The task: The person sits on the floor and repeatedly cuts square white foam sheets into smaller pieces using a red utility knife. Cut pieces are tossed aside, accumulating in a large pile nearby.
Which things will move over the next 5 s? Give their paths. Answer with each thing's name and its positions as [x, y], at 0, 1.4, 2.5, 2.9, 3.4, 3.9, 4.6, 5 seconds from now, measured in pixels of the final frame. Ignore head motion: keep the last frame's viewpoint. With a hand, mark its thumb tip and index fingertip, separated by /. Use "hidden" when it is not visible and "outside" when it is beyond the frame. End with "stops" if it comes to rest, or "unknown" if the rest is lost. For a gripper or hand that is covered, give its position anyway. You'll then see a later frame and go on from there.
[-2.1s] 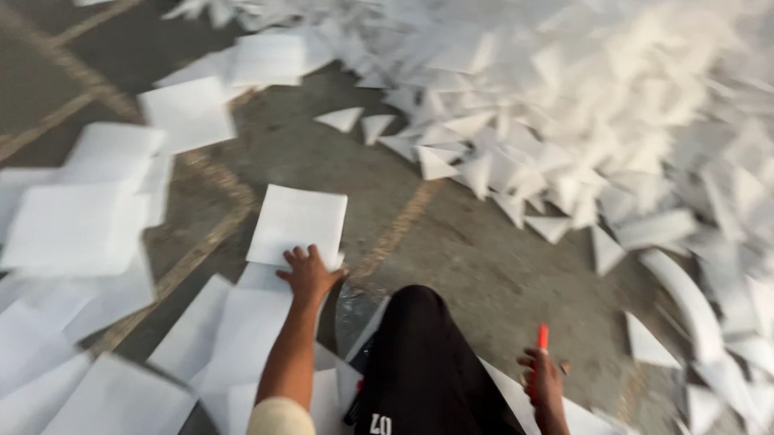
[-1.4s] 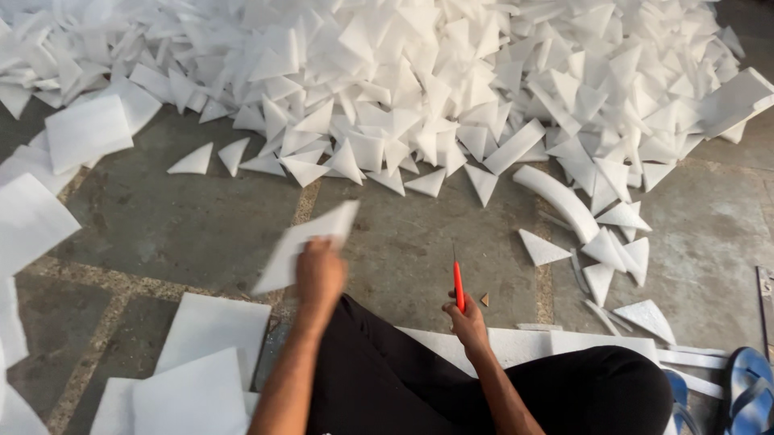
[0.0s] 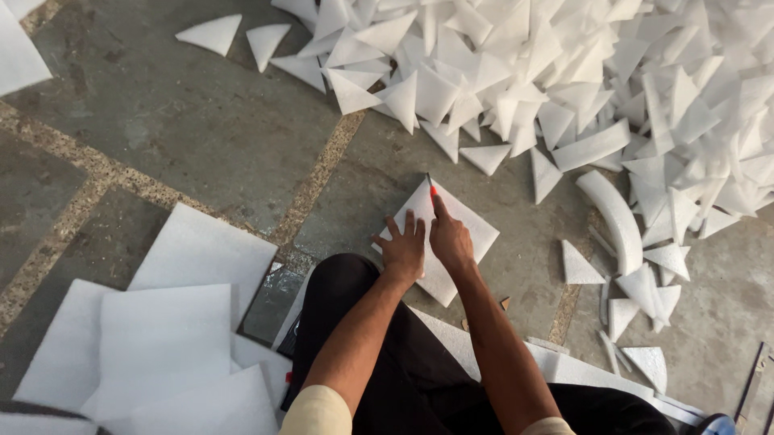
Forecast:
red utility knife: [435, 198] [440, 225] [454, 319] [445, 232] [443, 234] [447, 338] [442, 225] [444, 261]
left hand: [418, 275]/[420, 218] [417, 277]/[420, 225] [426, 275]/[417, 231] [426, 281]/[422, 227] [426, 279]/[421, 227] [422, 259]/[419, 246] [418, 270]/[426, 229] [420, 269]/[425, 229]
right hand: [435, 222]/[437, 192] [440, 251]/[446, 223] [456, 350]/[462, 314] [445, 259]/[452, 231] [445, 254]/[448, 233] [450, 372]/[455, 336] [441, 249]/[448, 220] [448, 282]/[447, 258]

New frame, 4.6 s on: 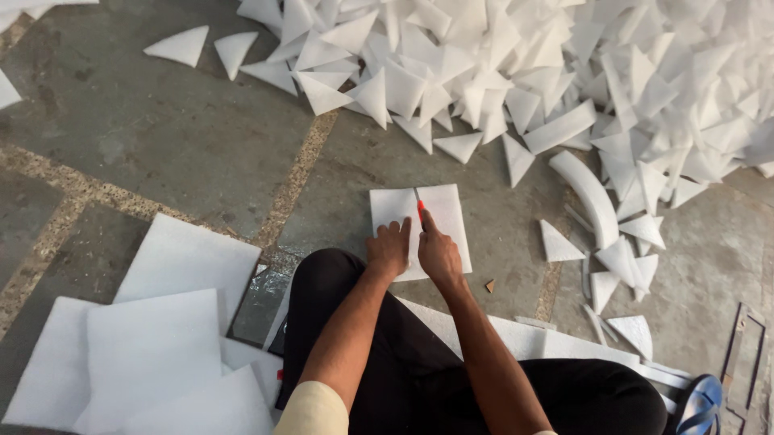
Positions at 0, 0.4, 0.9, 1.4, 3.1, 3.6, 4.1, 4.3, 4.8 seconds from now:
red utility knife: [421, 211] [426, 246] [461, 290] [501, 263] hidden hidden [526, 277] [512, 273] [513, 267]
square white foam sheet: [420, 232] [420, 231] [424, 238] [447, 257] hidden hidden [496, 284] [476, 288] [460, 322]
left hand: [403, 258]/[407, 217] [405, 257]/[406, 217] [417, 255]/[406, 232] [414, 241]/[402, 216] unknown
right hand: [423, 235]/[427, 206] [432, 266]/[429, 243] [464, 310]/[470, 299] [484, 274]/[482, 279] [504, 291]/[513, 277] unknown

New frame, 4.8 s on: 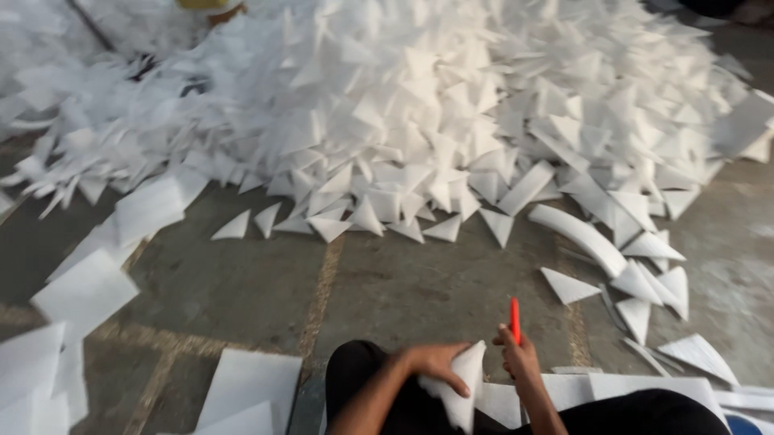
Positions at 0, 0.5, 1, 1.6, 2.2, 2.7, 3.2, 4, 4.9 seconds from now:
red utility knife: [515, 321] [485, 319] [463, 317] [469, 320] [470, 325] [406, 289] [398, 270] [438, 371] [402, 275]
square white foam sheet: [239, 423] [239, 423] outside [338, 263] [414, 305] [415, 302] [417, 306] [414, 303] [418, 310]
left hand: [467, 399]/[480, 346] [345, 234]/[317, 207] [268, 432]/[209, 421] [315, 282]/[299, 255] [408, 328]/[397, 290] [398, 317]/[393, 285] [399, 317]/[396, 288] [410, 346]/[401, 301] [404, 341]/[395, 294]
right hand: [499, 326]/[494, 339] [472, 328]/[471, 338] [453, 332]/[453, 332] [463, 342]/[464, 328] [461, 341]/[467, 327] [415, 316]/[412, 285] [405, 288]/[401, 265] [451, 405]/[443, 366] [409, 291]/[405, 269]

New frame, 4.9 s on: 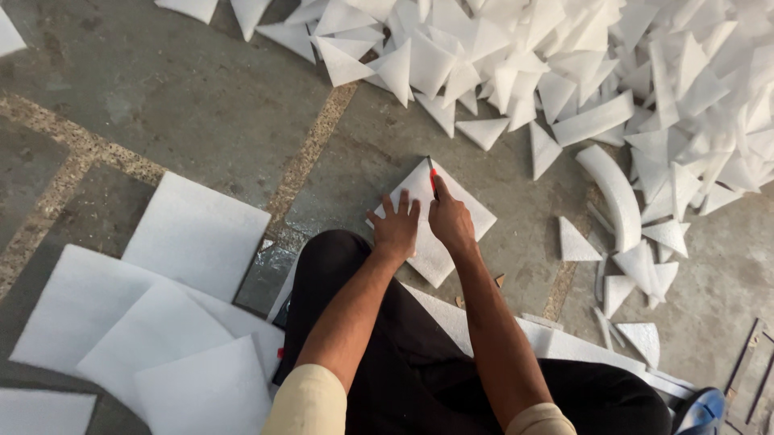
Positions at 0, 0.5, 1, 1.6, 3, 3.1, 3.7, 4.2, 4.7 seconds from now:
red utility knife: [434, 181] [444, 327] [444, 225] [443, 237] [451, 203] [449, 201] [451, 305] [503, 253] [487, 251]
square white foam sheet: [432, 222] [435, 226] [437, 226] [440, 224] [447, 228] [447, 227] [446, 228] [460, 248] [468, 248]
left hand: [410, 252]/[416, 199] [415, 257]/[419, 206] [423, 258]/[418, 204] [423, 256]/[420, 202] [424, 247]/[434, 209] [424, 248]/[433, 207] [426, 255]/[434, 208] [427, 244]/[427, 214] [471, 265]/[465, 240]
right hand: [436, 204]/[439, 176] [449, 360]/[452, 324] [444, 252]/[451, 223] [448, 258]/[449, 235] [450, 231]/[458, 201] [449, 227]/[457, 198] [452, 336]/[460, 300] [499, 271]/[509, 255] [480, 266]/[473, 253]

